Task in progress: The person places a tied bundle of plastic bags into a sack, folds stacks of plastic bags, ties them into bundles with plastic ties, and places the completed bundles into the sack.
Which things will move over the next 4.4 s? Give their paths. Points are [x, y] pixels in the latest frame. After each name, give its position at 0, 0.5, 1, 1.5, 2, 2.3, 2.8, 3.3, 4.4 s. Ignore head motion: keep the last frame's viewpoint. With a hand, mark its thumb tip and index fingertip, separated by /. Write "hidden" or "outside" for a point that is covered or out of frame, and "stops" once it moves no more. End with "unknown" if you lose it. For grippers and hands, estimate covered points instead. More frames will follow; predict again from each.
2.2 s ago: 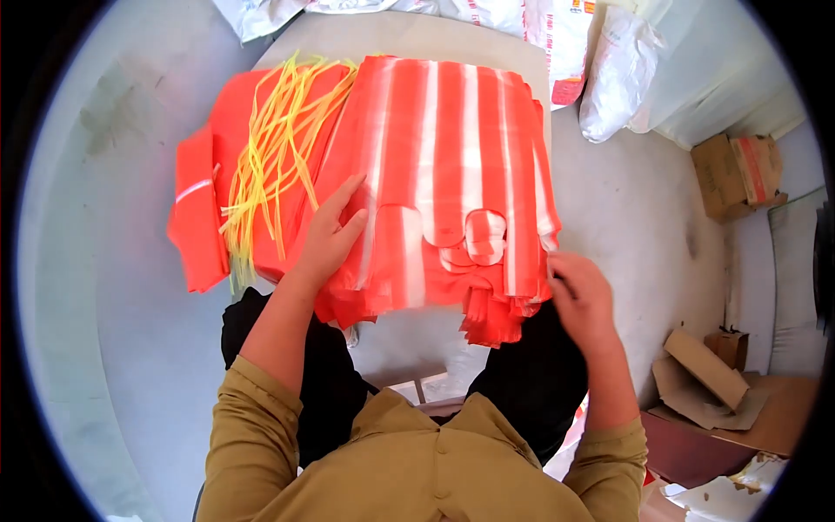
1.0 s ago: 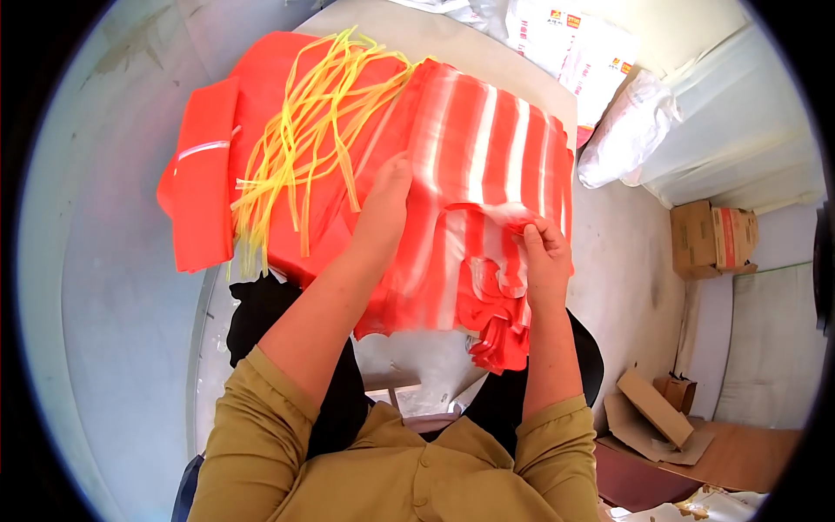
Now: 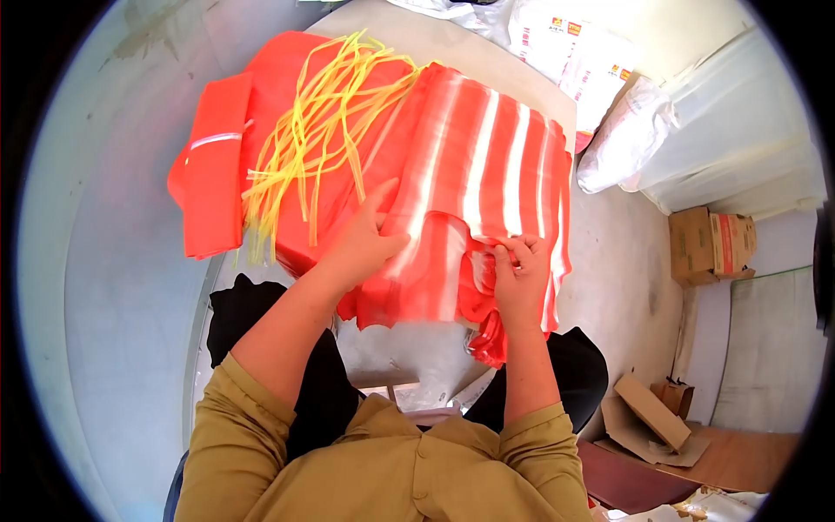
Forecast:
red-and-white striped plastic bag bundle: [478, 170] [464, 203] [467, 203] [476, 204] [479, 202] [479, 203] [478, 198] stops
left hand: [406, 240]/[393, 188] [368, 254]/[374, 208] [411, 242]/[421, 188] [453, 248]/[462, 214] [437, 255]/[459, 239] [425, 260]/[452, 250] [425, 251]/[447, 245] [419, 262]/[440, 247] [418, 253]/[440, 243]
right hand: [499, 248]/[499, 242] [460, 285]/[464, 269] [544, 272]/[559, 254] [547, 266]/[553, 249] [540, 281]/[546, 257] [548, 283]/[546, 265] [548, 244]/[553, 230] [542, 241]/[551, 227] [517, 306]/[502, 305]

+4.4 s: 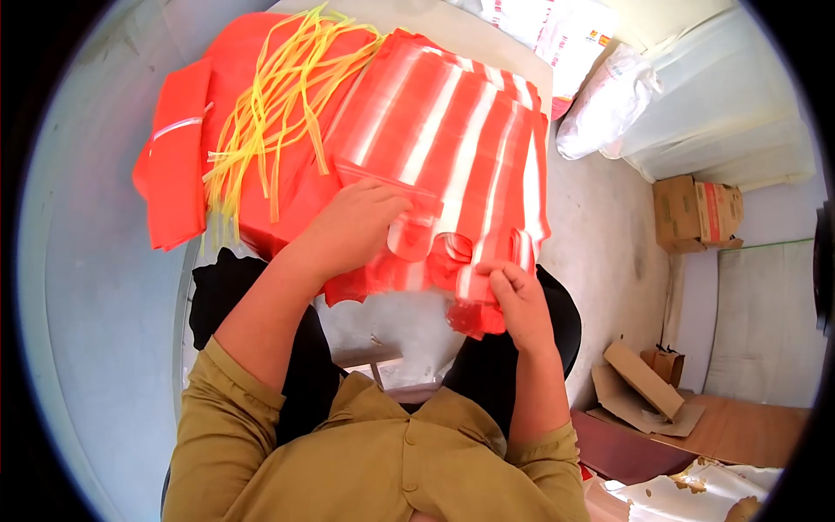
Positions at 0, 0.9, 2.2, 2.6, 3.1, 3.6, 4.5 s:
red-and-white striped plastic bag bundle: [440, 159] [430, 144] [432, 141] [430, 141] [434, 140] [436, 138] [421, 166]
left hand: [382, 221]/[404, 208] [397, 218]/[414, 183] [403, 201]/[405, 191] [413, 190]/[400, 189] [396, 209]/[417, 189] [387, 187]/[400, 173] [366, 188]/[351, 193]
right hand: [491, 272]/[476, 272] [445, 181]/[423, 187] [433, 198]/[437, 198] [436, 206]/[437, 192] [436, 220]/[428, 194] [448, 208]/[439, 186] [458, 189]/[460, 191]

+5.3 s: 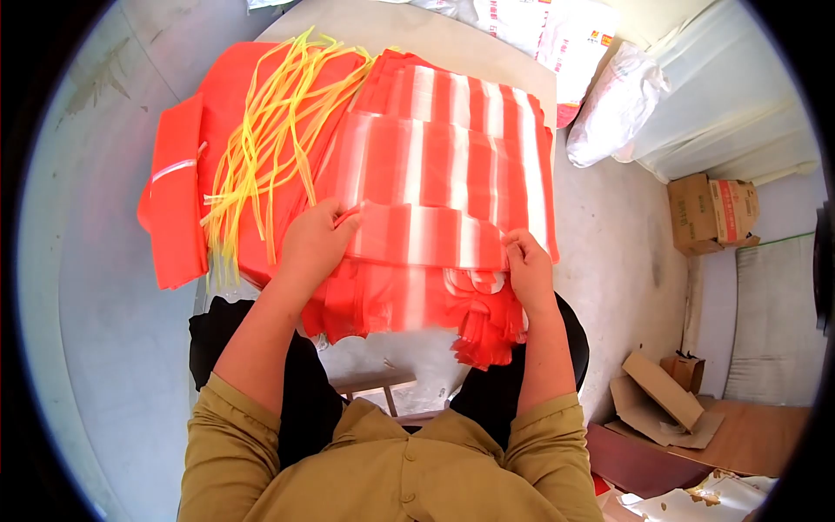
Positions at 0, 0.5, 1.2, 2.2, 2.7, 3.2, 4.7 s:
left hand: [356, 218]/[341, 222] [339, 253]/[351, 223] [329, 253]/[342, 224] [341, 214]/[327, 184] [411, 272]/[428, 222] [363, 252]/[375, 206] [384, 226]/[410, 196]
right hand: [511, 245]/[506, 243] [504, 262]/[502, 242] [527, 273]/[512, 250] [512, 220]/[523, 211] [466, 268]/[463, 223] [508, 259]/[490, 214] [492, 233]/[473, 210]

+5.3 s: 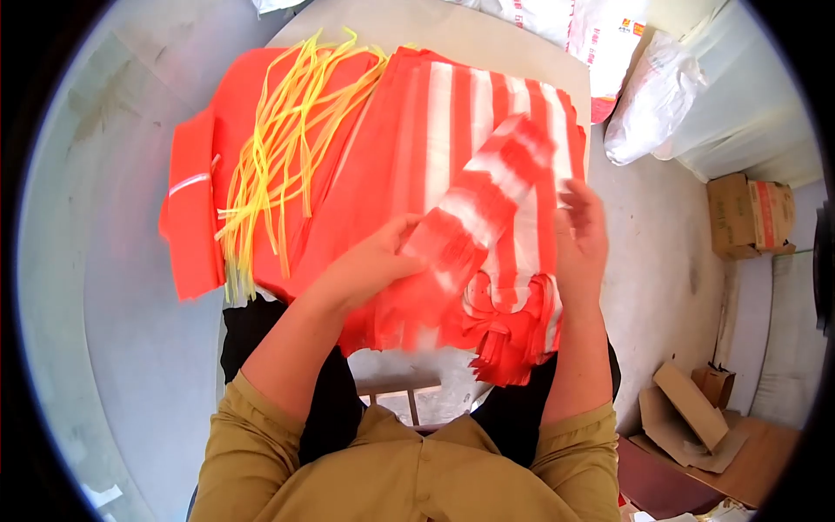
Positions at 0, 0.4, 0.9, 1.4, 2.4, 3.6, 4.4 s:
red-and-white striped plastic bag bundle: [467, 219] [463, 222] [464, 222] [452, 228] [459, 223] [466, 216] [464, 218]
left hand: [425, 261]/[426, 220] [420, 276]/[423, 219] [424, 305]/[436, 236] [383, 297]/[404, 255] [391, 296]/[400, 289] [393, 310]/[398, 298] [384, 312]/[389, 299]
right hand: [556, 211]/[567, 184] [485, 254]/[486, 236] [503, 237]/[504, 211] [518, 213]/[517, 190] [487, 225]/[492, 203] [540, 190]/[544, 165] [526, 150]/[529, 144]

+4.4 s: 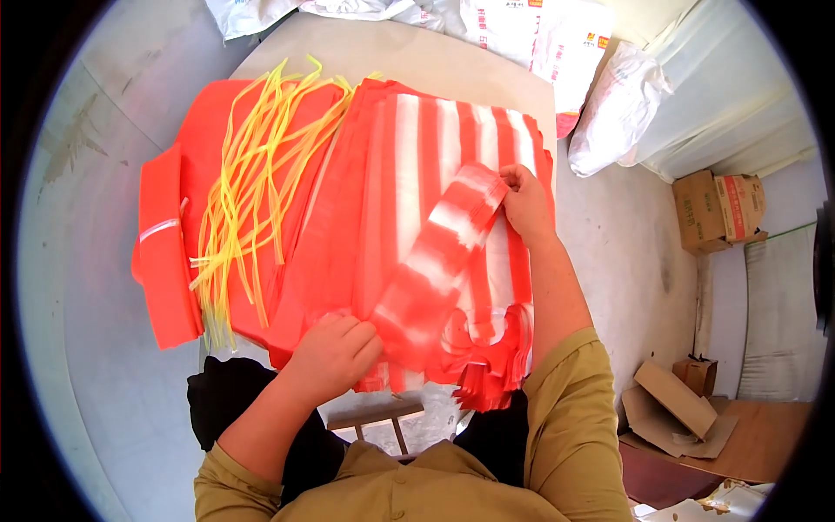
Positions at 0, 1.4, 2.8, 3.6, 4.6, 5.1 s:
red-and-white striped plastic bag bundle: [437, 258] [433, 267] [430, 274] [413, 297] [380, 313] [371, 323]
left hand: [366, 358]/[371, 345] [430, 345]/[443, 326] [421, 377]/[432, 329] [376, 338]/[376, 315] [367, 347]/[375, 302] [358, 362]/[373, 313]
right hand: [495, 181]/[498, 174] [431, 269]/[412, 242] [470, 258]/[486, 220] [421, 280]/[486, 226] [393, 304]/[429, 251] [394, 298]/[433, 256]

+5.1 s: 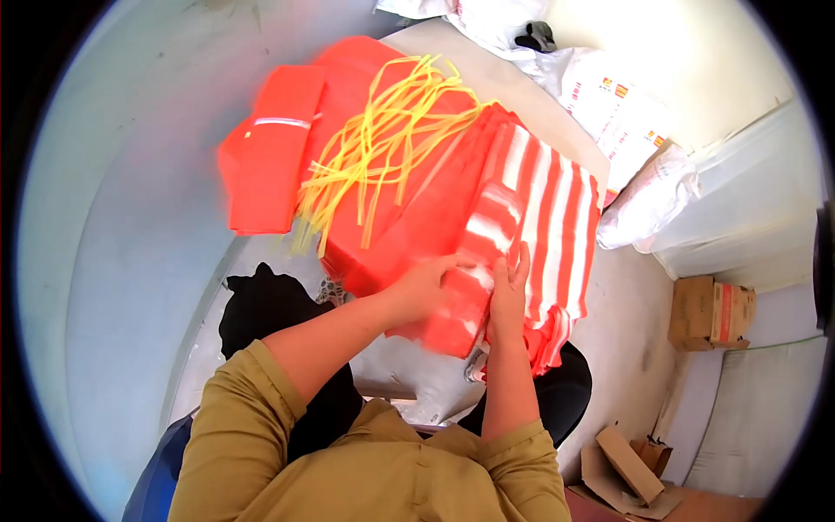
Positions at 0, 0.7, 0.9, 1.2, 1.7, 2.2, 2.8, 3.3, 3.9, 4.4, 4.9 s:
red-and-white striped plastic bag bundle: [475, 270] [490, 275] [483, 276] [471, 282] [469, 266] [472, 266] [464, 257] stops
yellow plastic tie: hidden hidden [446, 219] [444, 216] [447, 217] [503, 292] [490, 260] [484, 251] [474, 241] stops
left hand: [449, 300]/[473, 266] [394, 221]/[382, 210] [434, 239]/[440, 261] [445, 235]/[458, 260] [457, 234]/[463, 239] [456, 253]/[459, 248] [458, 252]/[463, 245] [478, 256]/[479, 251] [480, 249]/[478, 245] [474, 249]/[469, 247] [470, 241]/[459, 244]
right hand: [492, 261]/[519, 245] [507, 256]/[502, 248] [500, 261]/[479, 248] [490, 264]/[465, 252] [490, 253]/[481, 252] [524, 316]/[528, 316] [504, 242]/[492, 246] [491, 255]/[482, 242] [478, 249]/[476, 249] [487, 256]/[483, 242] [479, 254]/[476, 254]

